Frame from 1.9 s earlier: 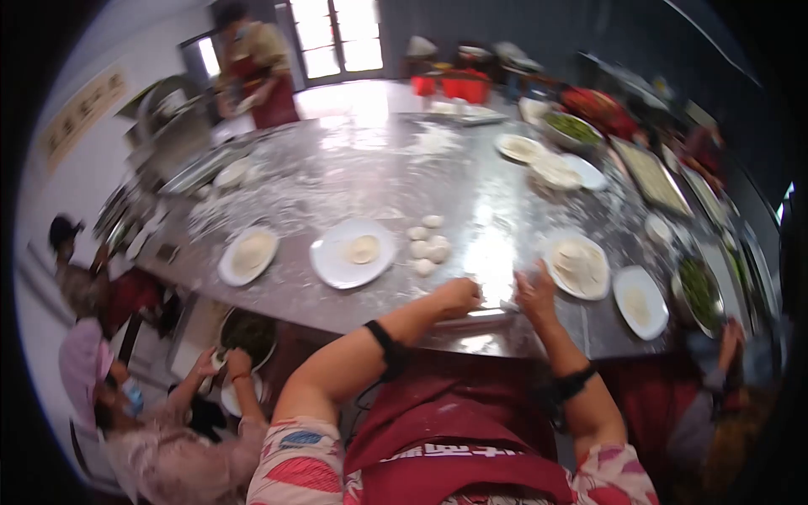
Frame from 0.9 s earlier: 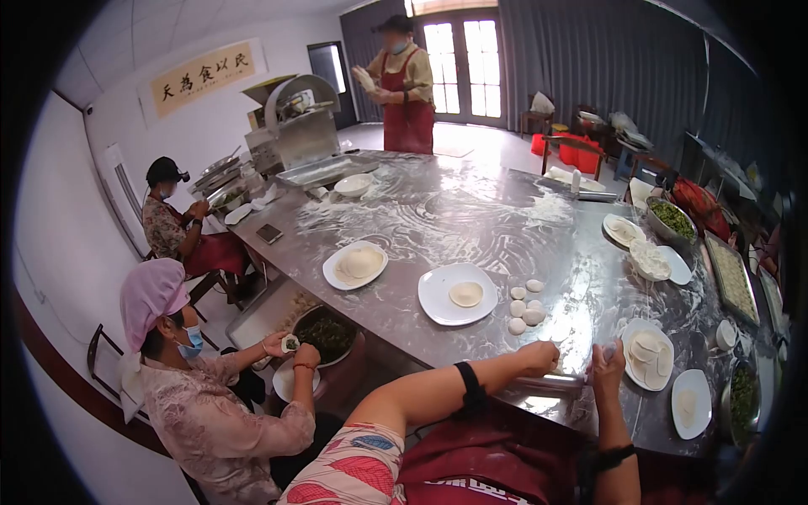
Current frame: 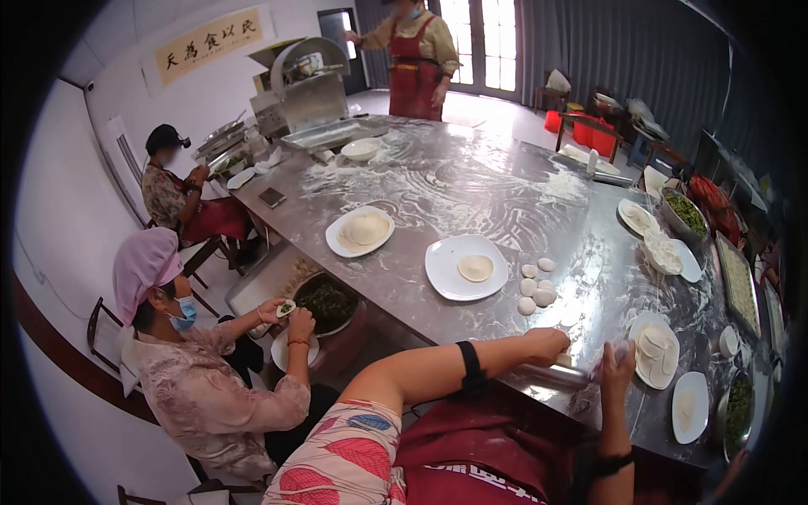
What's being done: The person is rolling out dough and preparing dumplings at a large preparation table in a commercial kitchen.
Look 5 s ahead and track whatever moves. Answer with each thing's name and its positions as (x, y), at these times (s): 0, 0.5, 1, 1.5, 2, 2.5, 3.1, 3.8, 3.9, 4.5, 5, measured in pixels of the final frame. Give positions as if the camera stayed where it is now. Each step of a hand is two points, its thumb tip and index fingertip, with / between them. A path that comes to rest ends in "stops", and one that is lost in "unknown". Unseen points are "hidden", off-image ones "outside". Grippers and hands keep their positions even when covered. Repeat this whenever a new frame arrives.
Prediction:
piece of dumpling dough: (566, 360) (566, 357) (566, 356) (562, 357) (555, 363) (552, 356) (554, 355) (489, 281) (475, 273) stops
left hand: (559, 357)/(556, 355) (558, 357)/(555, 354) (554, 354)/(555, 353) (555, 354)/(556, 349) (552, 355)/(553, 350) (552, 347)/(556, 345) (556, 350)/(553, 349) (497, 268)/(489, 260) (487, 256)/(485, 239) (528, 309)/(529, 306) (526, 331)/(524, 308)
right hand: (608, 346)/(615, 350) (608, 342)/(615, 343) (607, 341)/(614, 343) (607, 347)/(615, 342) (606, 355)/(614, 361) (605, 368)/(611, 374) (607, 345)/(614, 350) (604, 369)/(610, 375) (605, 368)/(610, 376) (605, 367)/(613, 373) (606, 364)/(612, 369)

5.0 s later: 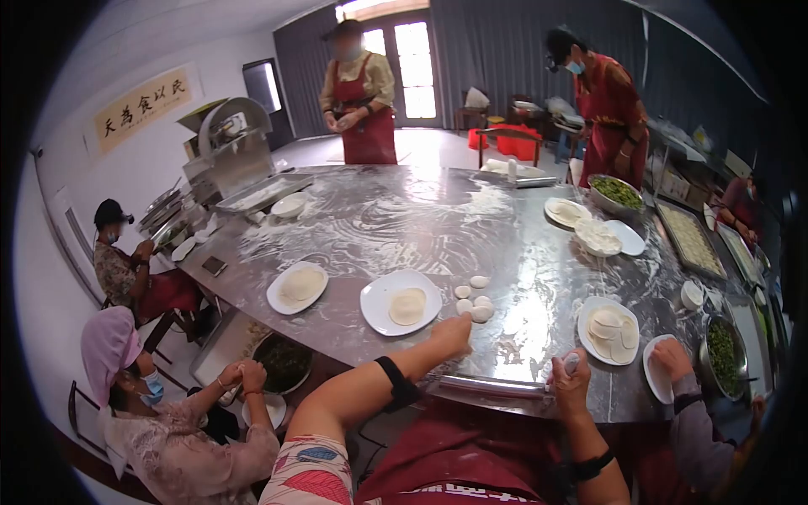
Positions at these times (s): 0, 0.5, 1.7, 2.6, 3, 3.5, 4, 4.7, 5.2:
steel dough roller with handle: (495, 386) (504, 389) (495, 394) (501, 375) (502, 379) (499, 375) (501, 370) (497, 387) (498, 385)
piece of dumpling dough: (465, 338) (508, 371) (508, 374) (511, 364) (512, 370) (511, 365) (511, 361) (507, 369) (507, 369)
left hand: (469, 349)/(463, 328) (509, 372)/(510, 367) (507, 365)/(506, 360) (511, 362)/(506, 361) (504, 366)/(504, 364) (507, 363)/(503, 363) (508, 361)/(506, 360) stops
right hand: (556, 359)/(564, 362) (555, 357)/(562, 361) (556, 366)/(563, 370) (549, 336)/(559, 339) (552, 346)/(561, 350) (551, 339)/(559, 341) (549, 332)/(559, 333) (555, 356)/(564, 359) (553, 352)/(562, 355)

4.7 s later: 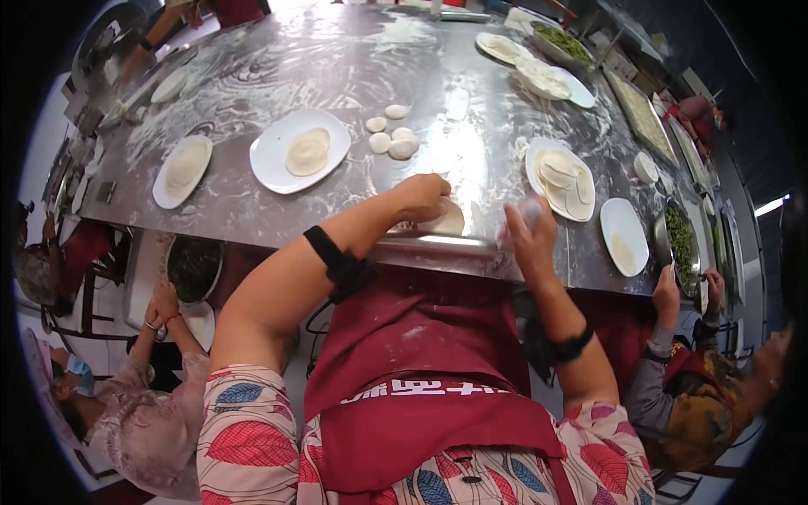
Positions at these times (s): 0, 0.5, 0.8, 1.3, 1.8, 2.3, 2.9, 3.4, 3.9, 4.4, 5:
steel dough roller with handle: (436, 244) (436, 241) (432, 217) (421, 250) (428, 248) (434, 254) (438, 247) (439, 235) (440, 225) (439, 222) (430, 249)
piece of dumpling dough: (443, 218) (444, 218) (438, 227) (380, 168) (305, 149) stops
piece of dumpling dough: (401, 149) (401, 149) (401, 149) (401, 149) (405, 144) (443, 219) (442, 223) (447, 218) hidden hidden (440, 206)
left hand: (443, 206)/(440, 202) (441, 205)/(438, 201) (439, 203)/(434, 201) (368, 156)/(372, 150) (404, 157)/(411, 145) (446, 215)/(443, 208) (439, 212)/(440, 210) (440, 213)/(439, 212) (444, 204)/(442, 204) (439, 206)/(440, 202) (432, 197)/(425, 193)
right hand: (509, 204)/(520, 209) (506, 199)/(516, 203) (491, 160)/(503, 157) (510, 218)/(518, 222) (511, 218)/(520, 223) (510, 224)/(521, 227) (508, 206)/(517, 206) (503, 190)/(515, 194) (499, 177)/(512, 180) (496, 170)/(506, 172) (509, 217)/(518, 221)

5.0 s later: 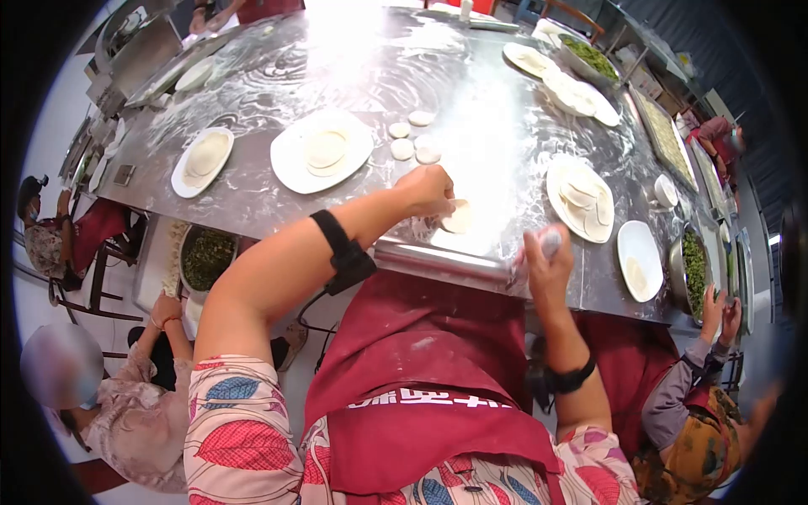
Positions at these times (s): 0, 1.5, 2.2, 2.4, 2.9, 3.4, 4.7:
steel dough roller with handle: (444, 260) (450, 256) (443, 268) (436, 266) (443, 264) (451, 254) (458, 235)
piece of dumpling dough: (458, 217) (468, 234) (424, 204) (329, 153) (318, 151) stops
piece of dumpling dough: (428, 153) (428, 153) (428, 153) (428, 153) (434, 153) (457, 225) (464, 220)
left hand: (450, 207)/(443, 202) (459, 229)/(456, 227) (419, 203)/(418, 186) (332, 146)/(327, 129) (435, 161)/(445, 156) (461, 218)/(462, 210) (464, 224)/(463, 220)
right hand: (527, 233)/(535, 238) (527, 220)/(536, 225) (528, 248)/(537, 252) (529, 246)/(538, 252) (529, 243)/(538, 249) (529, 225)/(538, 231) (516, 186)/(528, 191)

